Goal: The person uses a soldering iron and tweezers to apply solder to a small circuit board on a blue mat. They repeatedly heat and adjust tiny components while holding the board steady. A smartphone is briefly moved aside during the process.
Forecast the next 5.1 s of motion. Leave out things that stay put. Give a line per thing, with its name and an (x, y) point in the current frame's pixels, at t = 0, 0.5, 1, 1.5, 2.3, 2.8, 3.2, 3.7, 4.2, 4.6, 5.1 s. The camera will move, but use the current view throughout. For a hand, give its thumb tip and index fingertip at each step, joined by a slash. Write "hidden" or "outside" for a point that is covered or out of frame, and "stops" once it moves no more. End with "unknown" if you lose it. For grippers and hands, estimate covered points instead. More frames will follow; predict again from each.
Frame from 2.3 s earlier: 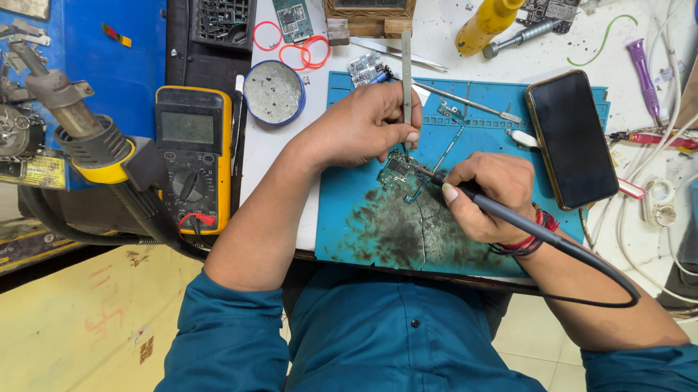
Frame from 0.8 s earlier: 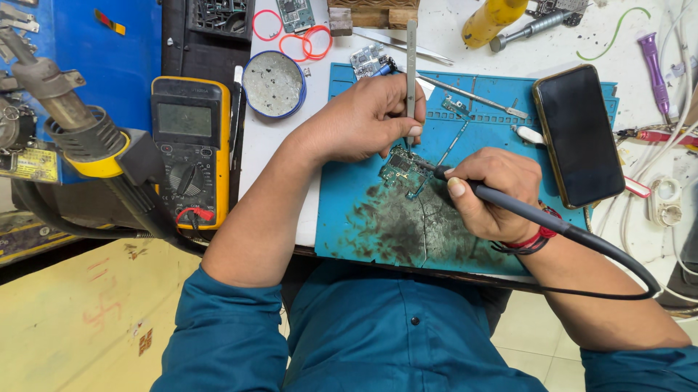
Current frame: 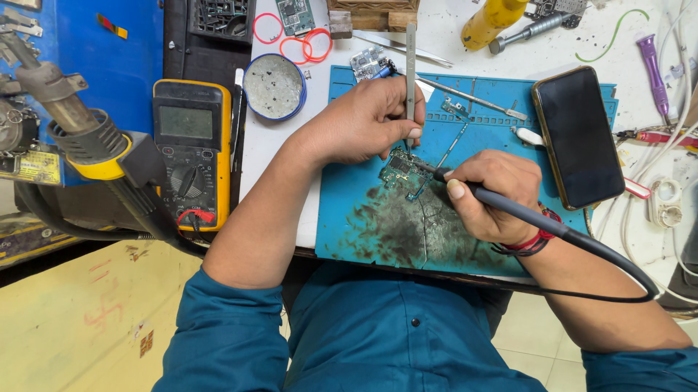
grey soldering iron: (502, 203) (503, 203) (501, 206) (501, 208) (504, 203) (504, 203) (512, 197) (457, 177) (453, 177) (448, 176) (454, 175)
metal tweezers: (410, 83) (410, 83) (410, 83) (409, 84) (409, 86) (409, 86) (409, 85) (400, 86) (395, 78) (399, 70) (390, 69)
small green circuit board with thin arm: (406, 173) (405, 172) (405, 173) (405, 173) (406, 173) (406, 173) (406, 171) (405, 165) (417, 158) (422, 148) (421, 151)
left hand: (417, 133)/(417, 120) (417, 131)/(417, 120) (418, 132)/(418, 119) (417, 132)/(417, 121) (416, 133)/(417, 120) (417, 132)/(417, 121) (416, 130)/(416, 120) (410, 135)/(412, 122) (411, 123)/(412, 113) (420, 115)/(421, 105) (417, 110)/(415, 93)
right hand: (448, 178)/(457, 180) (451, 178)/(460, 179) (449, 180)/(459, 181) (448, 180)/(458, 182) (451, 177)/(458, 180) (451, 179)/(458, 180) (471, 163)/(473, 159) (419, 178)/(448, 128) (410, 181)/(448, 136) (424, 178)/(434, 132) (438, 180)/(439, 138)

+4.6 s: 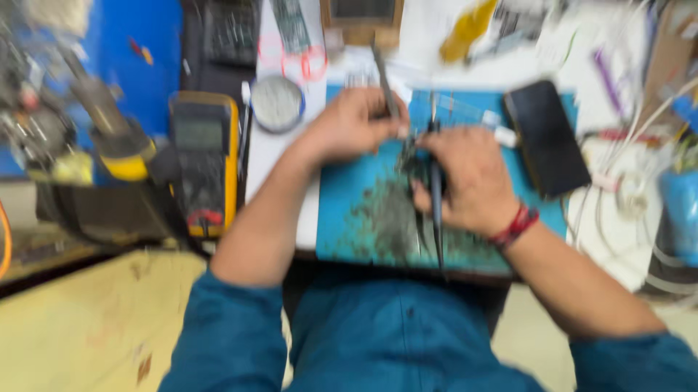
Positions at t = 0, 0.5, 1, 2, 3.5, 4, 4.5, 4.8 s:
grey soldering iron: (435, 183) (441, 182) (489, 194) (488, 209) (493, 200) stops
left hand: (407, 130)/(408, 121) (404, 125)/(402, 110) (401, 143)/(398, 135) (407, 140)/(405, 130) stops
right hand: (414, 185)/(420, 144) (426, 188)/(425, 149) (448, 177)/(453, 157) (438, 182)/(439, 179) (449, 174)/(449, 174) (455, 169)/(456, 171) stops

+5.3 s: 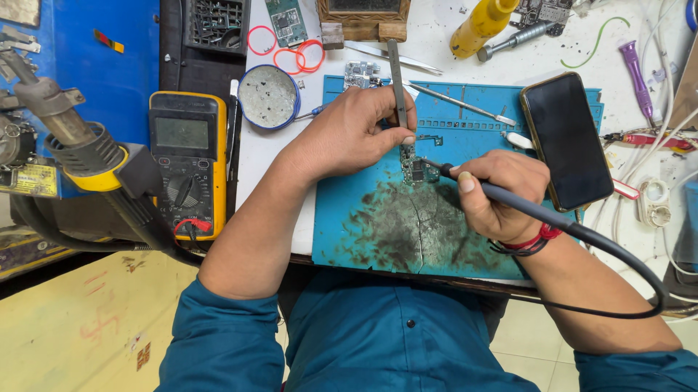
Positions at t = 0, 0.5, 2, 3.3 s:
metal tweezers: (398, 93) (398, 93) (398, 93) (409, 115)
left hand: (410, 138)/(408, 125) (409, 139)/(407, 126) (410, 139)/(408, 125) (417, 156)/(417, 142)

